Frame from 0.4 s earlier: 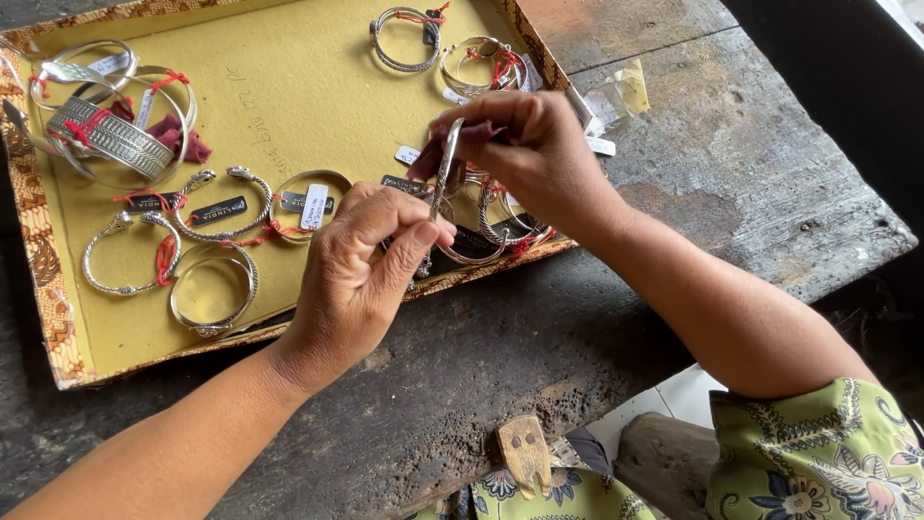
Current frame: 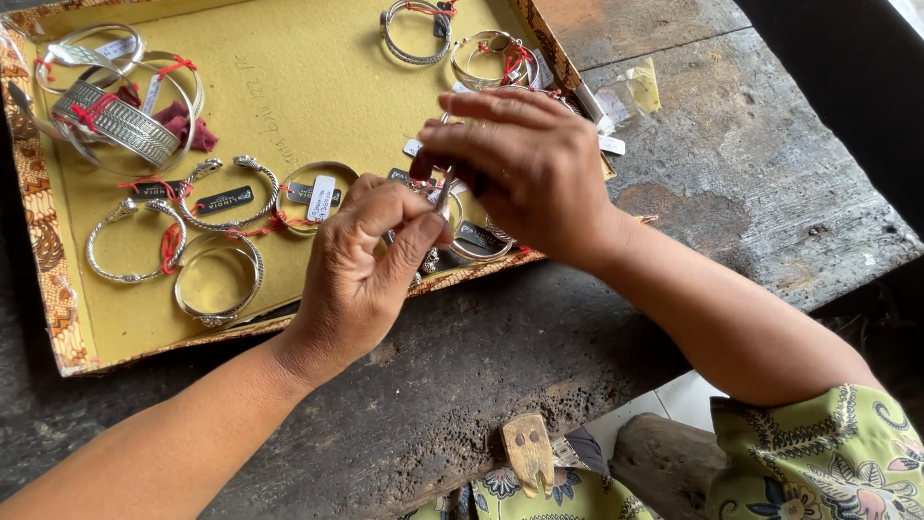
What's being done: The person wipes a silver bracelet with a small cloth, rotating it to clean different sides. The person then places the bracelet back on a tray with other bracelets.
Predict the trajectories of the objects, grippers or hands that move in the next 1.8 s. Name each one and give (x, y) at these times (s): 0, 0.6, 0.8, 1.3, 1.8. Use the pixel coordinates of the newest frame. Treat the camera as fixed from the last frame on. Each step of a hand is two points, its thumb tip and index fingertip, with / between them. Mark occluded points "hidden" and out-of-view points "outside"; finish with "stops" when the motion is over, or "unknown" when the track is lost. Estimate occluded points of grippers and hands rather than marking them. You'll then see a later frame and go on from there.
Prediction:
left hand: (439, 219)/(443, 243) (435, 217)/(445, 242) (429, 214)/(436, 238) (428, 215)/(436, 224) (437, 222)/(464, 227)
right hand: (436, 154)/(424, 141) (458, 141)/(425, 137) (418, 196)/(398, 179) (424, 207)/(394, 177) (433, 170)/(422, 168)

